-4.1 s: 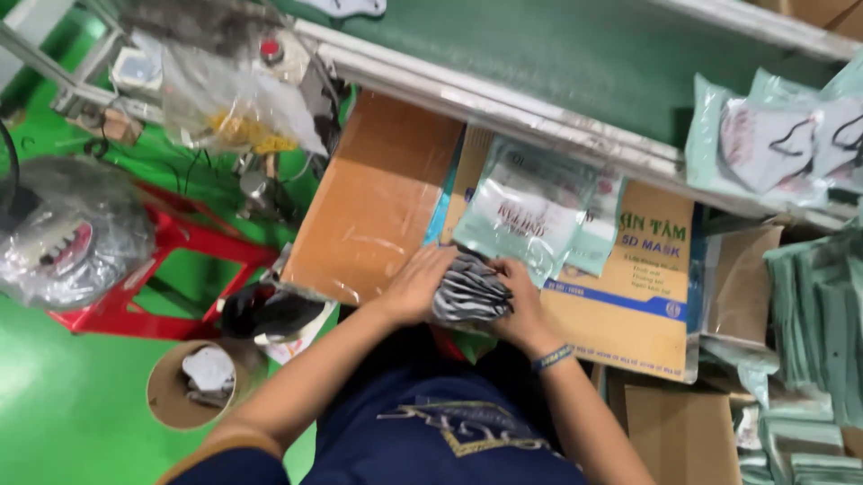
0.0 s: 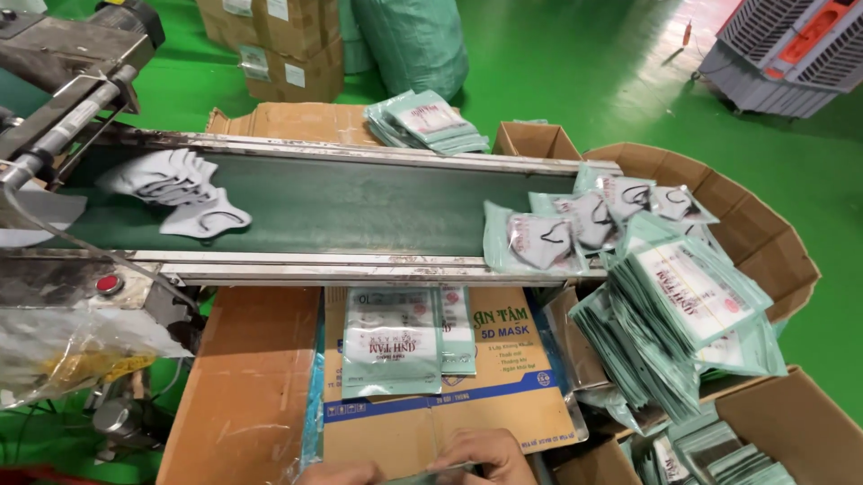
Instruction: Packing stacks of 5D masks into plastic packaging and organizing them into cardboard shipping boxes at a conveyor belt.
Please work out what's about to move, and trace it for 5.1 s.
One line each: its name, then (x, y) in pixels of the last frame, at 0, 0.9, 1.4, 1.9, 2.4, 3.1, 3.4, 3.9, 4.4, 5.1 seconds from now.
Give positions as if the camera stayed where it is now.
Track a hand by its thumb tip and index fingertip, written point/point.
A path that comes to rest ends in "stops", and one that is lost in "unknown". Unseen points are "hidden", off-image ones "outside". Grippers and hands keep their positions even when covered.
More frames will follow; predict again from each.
stack of grey masks: (178, 193) (260, 195) (291, 188) (283, 208) (402, 291) (349, 374) (344, 414) (374, 427) (280, 384) (408, 444)
green plastic mask pouch: (434, 477) (535, 196) stops
green plastic mask pouch: (391, 341) (391, 341) (391, 341) (391, 341) (391, 341) (391, 341) (391, 341) (391, 341) (403, 321) (398, 315)
left hand: (370, 484)/outside (300, 200)/(282, 140) (286, 175)/(300, 159) (315, 234)/(319, 195) (396, 303)/(387, 241) (357, 409)/(349, 359) (344, 447)/(340, 375) (346, 463)/(344, 393) (292, 409)/(290, 389) (411, 440)/(420, 418)
right hand: (448, 479)/(439, 469) (548, 297)/(565, 274) unknown

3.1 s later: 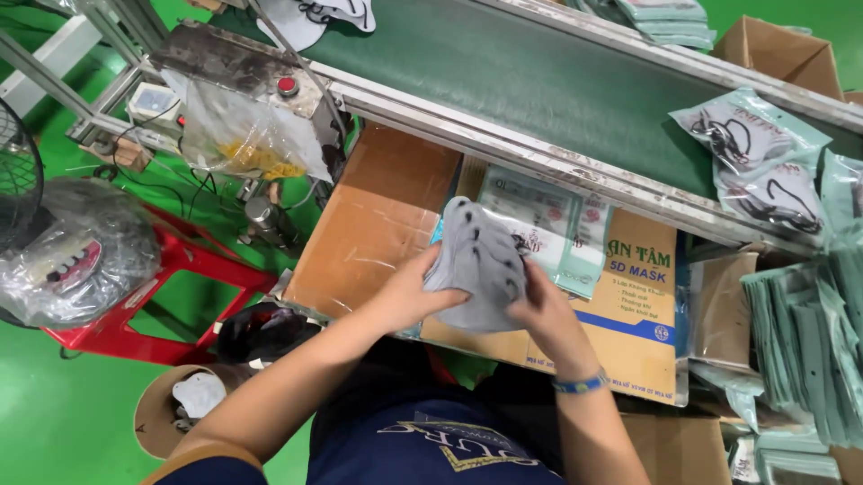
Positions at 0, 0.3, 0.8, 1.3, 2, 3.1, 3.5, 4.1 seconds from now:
stack of grey masks: (477, 267) (454, 301) (482, 322) (407, 255) (495, 348) (488, 269) (492, 346) (533, 372)
green plastic mask pouch: (526, 222) (526, 222) (526, 222) (534, 233) (519, 228) (578, 278) (508, 350) (534, 364)
left hand: (465, 301)/(463, 254) (439, 329)/(450, 267) (444, 343)/(453, 284) (404, 282)/(403, 264) (494, 345)/(505, 330) (495, 270)/(496, 261) (514, 359)/(528, 339) (512, 338)/(513, 319)
right hand: (509, 297)/(506, 261) (461, 326)/(463, 295) (472, 337)/(473, 310) (526, 302)/(524, 283) (518, 265)/(516, 249) (505, 283)/(513, 251) (497, 351)/(501, 300) (548, 340)/(543, 326)

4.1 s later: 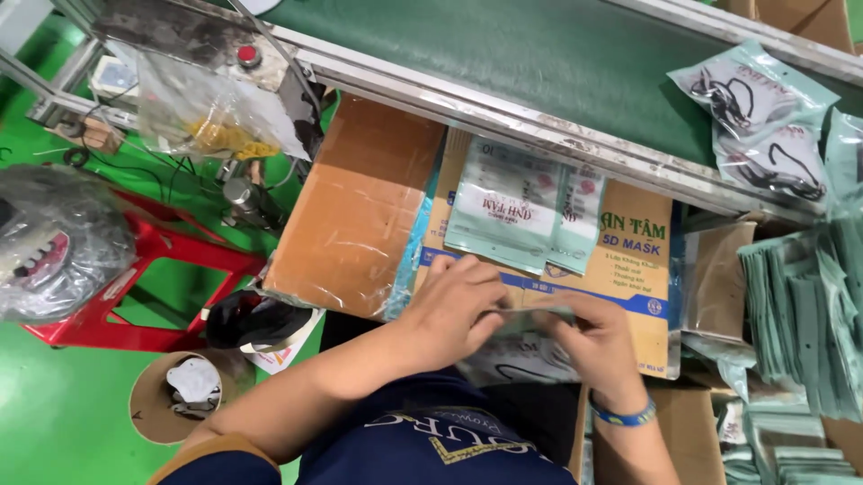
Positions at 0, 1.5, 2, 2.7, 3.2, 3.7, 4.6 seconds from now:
stack of grey masks: (523, 358) (725, 55) stops
stack of grey masks: hidden (412, 11) (395, 7) (517, 104) (538, 211) (511, 244) (445, 257)
green plastic mask pouch: (523, 350) (708, 52) stops
left hand: (500, 324)/(501, 304) outside (372, 47)/outside (499, 123)/(501, 109) (526, 241)/(527, 208) (480, 155)/(482, 160) (429, 267)/(436, 217)

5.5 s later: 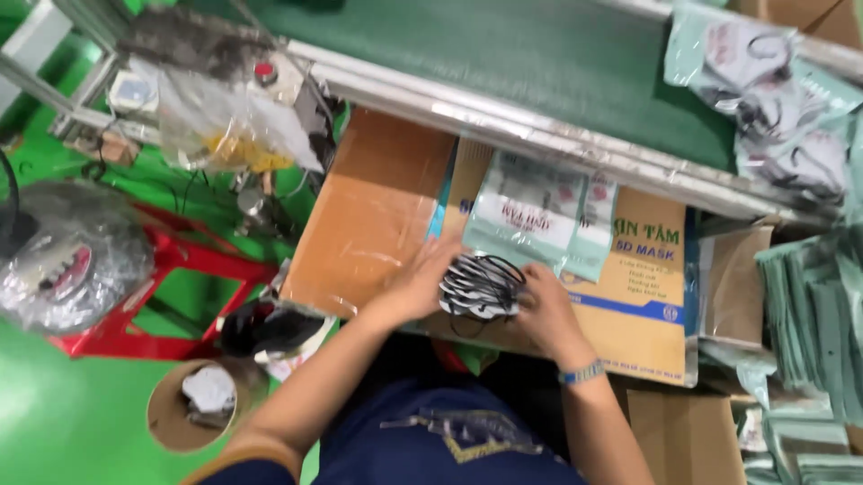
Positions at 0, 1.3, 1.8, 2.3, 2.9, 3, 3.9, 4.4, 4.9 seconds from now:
stack of grey masks: (480, 286) (419, 300) (445, 257) (485, 327) (486, 267) (492, 253) (536, 375) (533, 381) (726, 145)
green plastic mask pouch: (526, 213) (526, 213) (532, 214) (526, 210) (567, 267) (573, 254) (531, 366) (531, 373) (707, 140)
left hand: (466, 292)/(467, 250) (407, 285)/(425, 261) (422, 254)/(439, 237) (483, 332)/(496, 302) (470, 266)/(475, 251) (487, 256)/(489, 242) (509, 350)/(512, 311) (507, 348)/(509, 335) (639, 83)/(631, 42)
right hand: (511, 307)/(510, 275) (508, 276)/(509, 244) (516, 277)/(515, 266) (526, 249)/(532, 241) (528, 252)/(521, 241) (510, 255)/(516, 233) (546, 340)/(542, 330) (560, 345)/(553, 336) unknown

